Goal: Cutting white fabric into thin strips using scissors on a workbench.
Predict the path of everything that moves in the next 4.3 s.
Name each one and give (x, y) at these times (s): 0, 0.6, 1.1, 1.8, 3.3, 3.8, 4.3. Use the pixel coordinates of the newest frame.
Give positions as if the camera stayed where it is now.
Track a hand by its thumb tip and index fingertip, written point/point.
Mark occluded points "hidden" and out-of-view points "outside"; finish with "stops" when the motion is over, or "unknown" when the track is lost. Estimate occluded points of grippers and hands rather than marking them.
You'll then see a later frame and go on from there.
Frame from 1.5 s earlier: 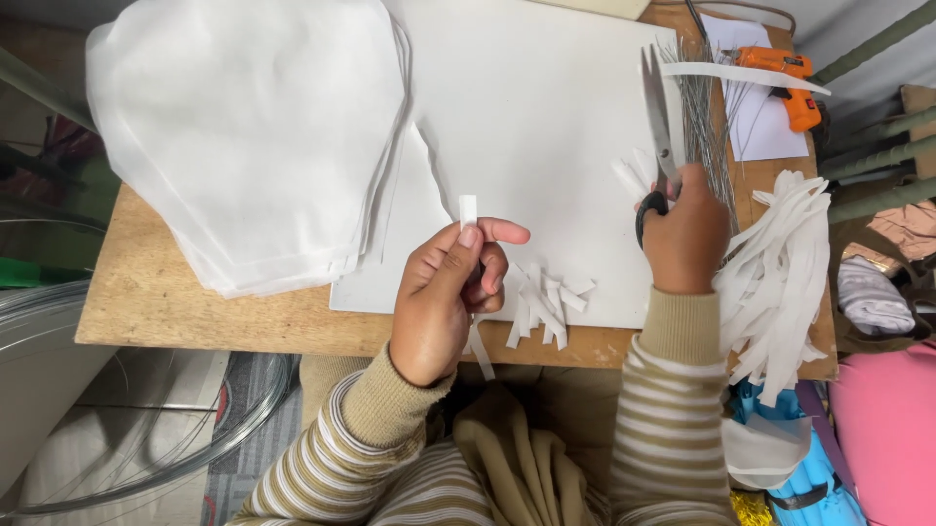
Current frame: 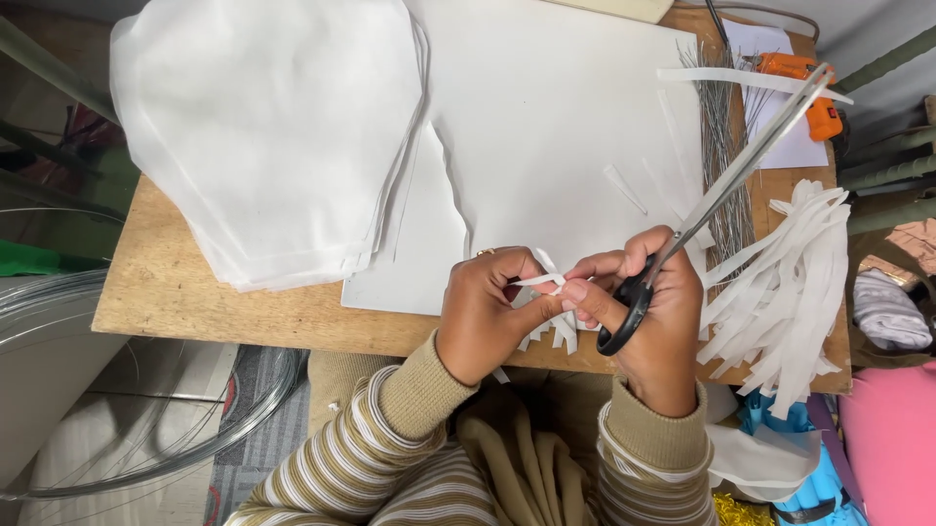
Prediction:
black-handled scissors: (687, 234) (712, 264) (722, 324) (719, 292) (758, 270) (854, 323) (732, 312)
thin white fabric strip: (544, 263) (483, 261) (495, 284) (546, 319) (583, 290) (606, 348) (558, 353)
thin white fabric strip: (538, 281) (563, 280) (568, 285) (591, 351) hidden hidden hidden
left hand: (575, 296)/(549, 294) (555, 262)/(547, 262) (546, 278)/(546, 292) (522, 281)/(545, 302) (552, 310)/(569, 293) (472, 429)/(474, 438) (561, 387)/(549, 344)
right hand: (569, 280)/(630, 269) (593, 284)/(647, 285) (624, 344)/(666, 332) (597, 345)/(658, 321) (632, 262)/(706, 274) (731, 292)/(806, 307) (568, 345)/(645, 337)

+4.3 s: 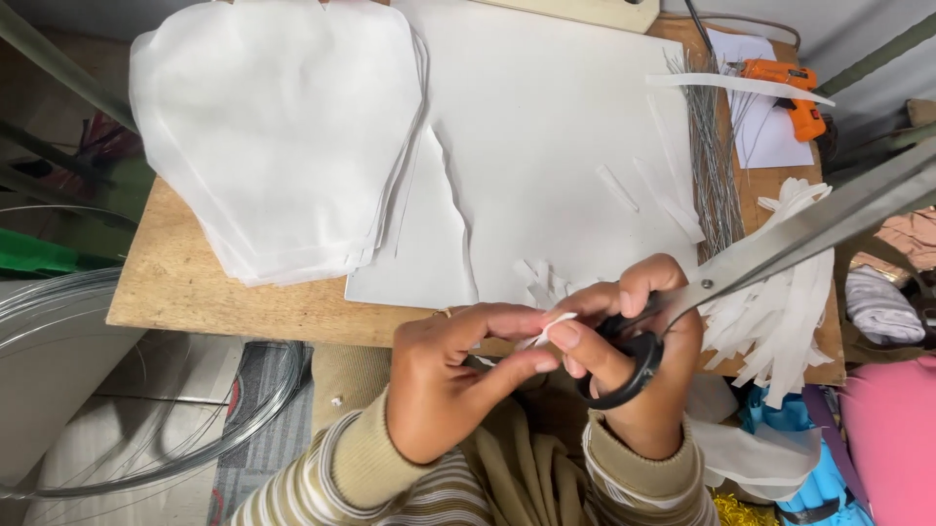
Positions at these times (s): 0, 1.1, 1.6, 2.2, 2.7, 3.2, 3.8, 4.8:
black-handled scissors: (709, 285) (747, 260) (780, 283) (677, 255) (632, 160) (641, 224) (710, 254) (715, 271)
thin white fabric strip: (550, 330) (564, 307) (591, 320) (551, 323) (508, 297) (503, 279) (457, 272) (535, 283)
thin white fabric strip: (617, 188) (617, 188) (617, 188) (617, 188) (611, 189) (550, 272) (553, 287) (564, 299)
left hand: (552, 361)/(541, 321) (527, 337)/(545, 335) (426, 417)/(432, 425) (551, 343)/(564, 372) (508, 305)/(525, 336) (551, 303)/(539, 284) (503, 266)/(508, 267) (563, 306)/(567, 296)
right hand: (559, 322)/(631, 313) (601, 264)/(671, 270) (620, 302)/(703, 292) (557, 314)/(602, 299) (639, 210)/(647, 199) (544, 299)/(597, 278) (614, 289)/(660, 276) (589, 304)/(646, 298)

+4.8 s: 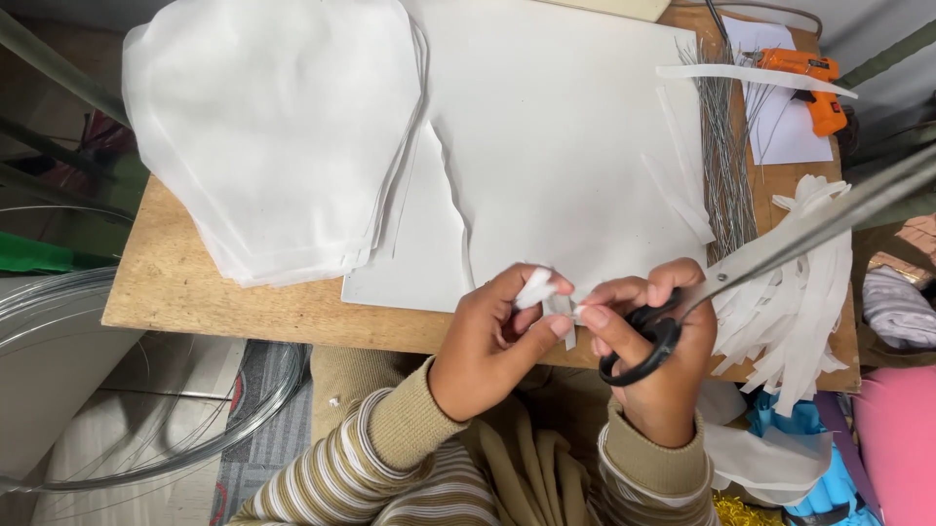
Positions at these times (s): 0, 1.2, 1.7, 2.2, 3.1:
black-handled scissors: (724, 278) (702, 297) (694, 311) (630, 277) (650, 309)
thin white fabric strip: (534, 288) (545, 305) (544, 294) (513, 269) (520, 289)
left hand: (563, 312)/(568, 301) (563, 322)/(565, 352) (544, 293)/(554, 325) (518, 263)/(570, 273) (523, 248)/(571, 280)
right hand: (590, 310)/(650, 304) (562, 295)/(624, 299) (559, 290)/(624, 295) (529, 300)/(578, 303) (530, 332)/(588, 325)

